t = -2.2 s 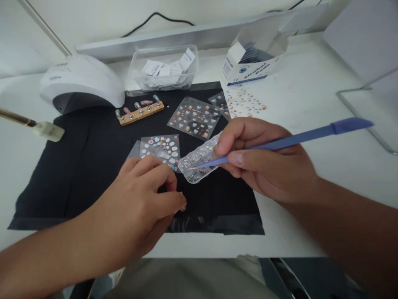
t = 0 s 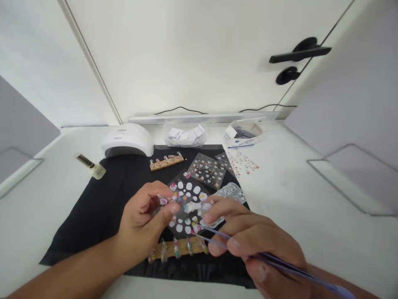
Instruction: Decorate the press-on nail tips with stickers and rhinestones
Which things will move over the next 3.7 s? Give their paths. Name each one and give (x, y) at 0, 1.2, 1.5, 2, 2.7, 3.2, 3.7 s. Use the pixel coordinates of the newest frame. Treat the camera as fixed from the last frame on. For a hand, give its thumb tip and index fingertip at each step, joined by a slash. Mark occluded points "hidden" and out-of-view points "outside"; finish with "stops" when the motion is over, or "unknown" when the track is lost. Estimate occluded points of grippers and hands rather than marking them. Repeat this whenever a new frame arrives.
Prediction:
blue-purple tweezers: (275, 261) (261, 250) (263, 239) (261, 244) (271, 232) (266, 243) (261, 234)
clear sticker sheet with white ovals and colorful designs: (187, 207) (183, 221) (187, 211) (188, 201) (199, 207) stops
left hand: (174, 203)/(172, 197) (176, 213)/(183, 198) (177, 217)/(178, 190) (178, 208)/(176, 185) (185, 222)/(189, 202) (184, 234)/(193, 208) (183, 223)/(193, 211)
right hand: (250, 268)/(222, 251) (237, 251)/(211, 245) (240, 240)/(219, 229) (242, 250)/(218, 233) (257, 235)/(232, 227) (245, 249)/(221, 245) (240, 240)/(218, 236)

